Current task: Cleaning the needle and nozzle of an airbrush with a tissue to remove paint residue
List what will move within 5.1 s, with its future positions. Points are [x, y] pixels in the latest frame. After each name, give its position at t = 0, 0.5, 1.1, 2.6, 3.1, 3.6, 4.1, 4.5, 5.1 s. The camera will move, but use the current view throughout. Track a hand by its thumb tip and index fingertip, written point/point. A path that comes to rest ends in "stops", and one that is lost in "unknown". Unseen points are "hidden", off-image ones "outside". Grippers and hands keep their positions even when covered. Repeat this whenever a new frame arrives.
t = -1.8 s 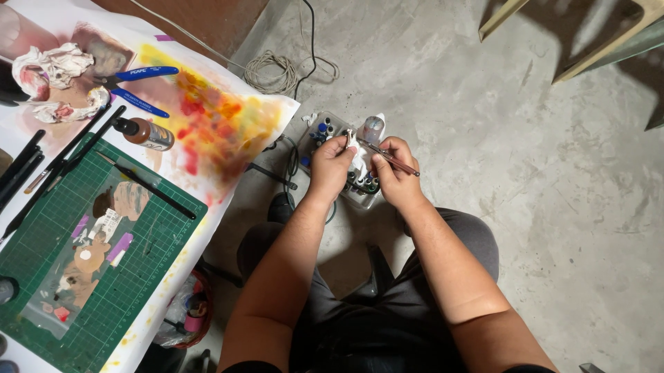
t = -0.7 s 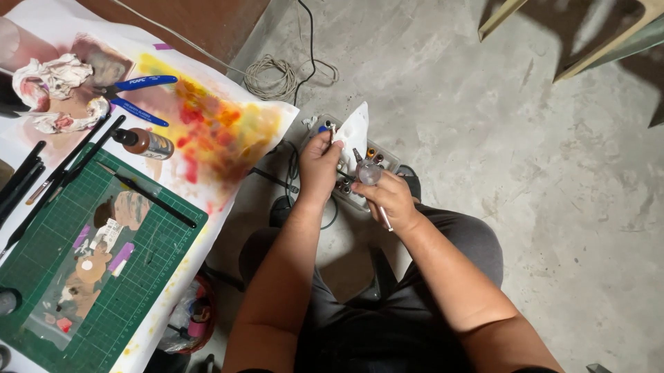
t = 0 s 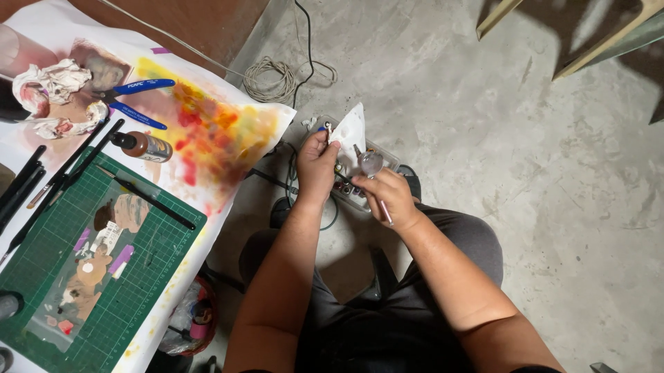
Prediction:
airbrush with red handle and paint cup: [372, 182] [381, 164] [378, 167] outside [32, 10] [45, 12] [35, 10] outside [407, 139]
white tissue: [349, 133] [350, 137] [355, 138] hidden [332, 208] [328, 214] [326, 200] [322, 157] [352, 129]
left hand: [340, 143]/[337, 133] [340, 145]/[339, 135] [346, 148]/[345, 135] [318, 197]/[328, 193] [316, 205]/[332, 196] [312, 208]/[335, 191] [308, 198]/[329, 181] [320, 161]/[319, 162] [342, 132]/[340, 127]
right hand: [363, 183]/[353, 178] [376, 165]/[379, 152] [371, 166]/[373, 157] outside [54, 19]/[43, 26] [63, 19]/[41, 17] [56, 22]/[44, 26] outside [400, 135]/[402, 122]

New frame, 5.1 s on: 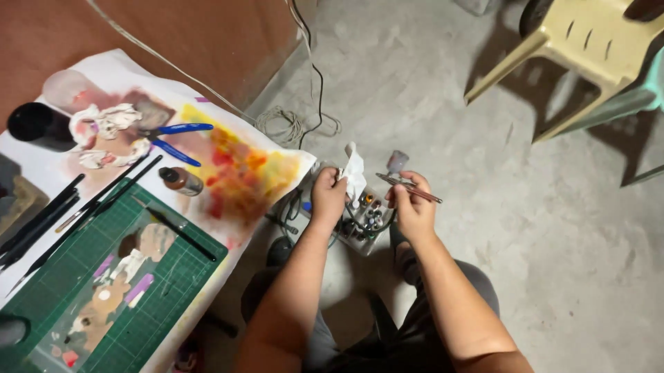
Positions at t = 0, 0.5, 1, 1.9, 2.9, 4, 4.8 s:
airbrush with red handle and paint cup: [406, 186] [392, 184] [391, 183] [382, 190] [367, 203] [375, 210] [368, 223]
white tissue: [354, 174] [357, 167] [354, 170] [357, 180] [347, 172] [350, 200] [337, 222]
left hand: [344, 177]/[342, 172] [347, 178]/[348, 169] [344, 180]/[346, 171] [355, 182]/[357, 174] [344, 181]/[345, 180] [358, 217]/[349, 215] [342, 227]/[339, 247]
right hand: [399, 183]/[401, 171] [383, 185]/[385, 177] [383, 184]/[386, 176] [374, 191]/[376, 184] [369, 205]/[363, 205] [375, 217]/[373, 220] [368, 230]/[364, 231]

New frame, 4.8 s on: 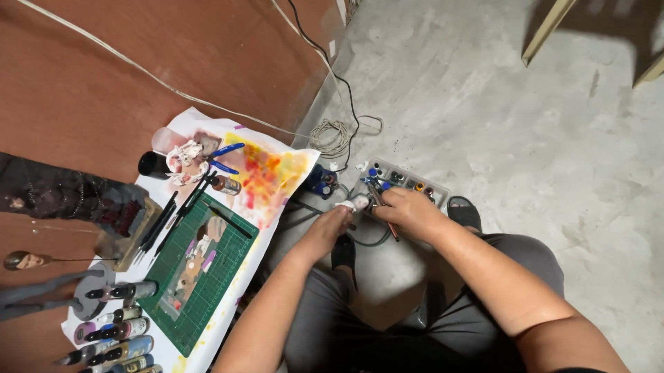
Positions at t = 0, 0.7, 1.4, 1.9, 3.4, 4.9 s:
airbrush with red handle and paint cup: [380, 204] [381, 205] [376, 210] [376, 198] [408, 171] [397, 178]
white tissue: [347, 205] [348, 204] [342, 208] [338, 196] [367, 168] [370, 170]
left hand: [349, 208]/[354, 227] [367, 235]/[349, 213] [353, 225]/[341, 223] [339, 203]/[343, 209] [365, 177]/[369, 178] [372, 179]/[373, 181]
right hand: [381, 210]/[377, 212] [380, 211]/[380, 214] [376, 214]/[375, 216] [381, 203]/[378, 204] [400, 173]/[400, 165] [391, 182]/[390, 174]

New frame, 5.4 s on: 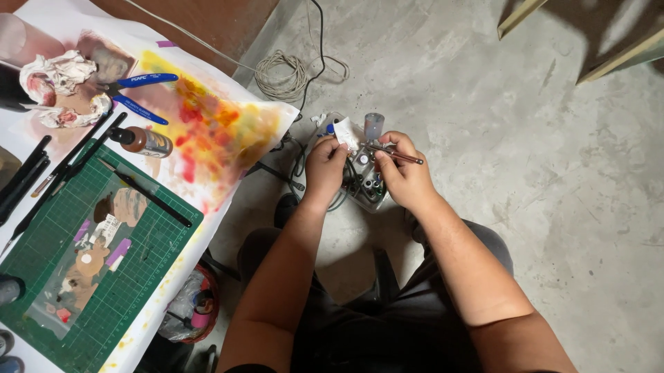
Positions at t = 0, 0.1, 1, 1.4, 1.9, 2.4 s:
airbrush with red handle and paint cup: [390, 151] [389, 152] [406, 140] [406, 141] [400, 144] [408, 138]
white tissue: [347, 134] [347, 133] [360, 142] stops
left hand: [345, 146]/[349, 149] [345, 146]/[348, 149] [356, 153]/[355, 152] stops
right hand: [380, 153]/[380, 143] [381, 153]/[380, 142] [396, 145]/[397, 135] [395, 145]/[397, 135] [390, 148]/[391, 138] [398, 141]/[399, 132]

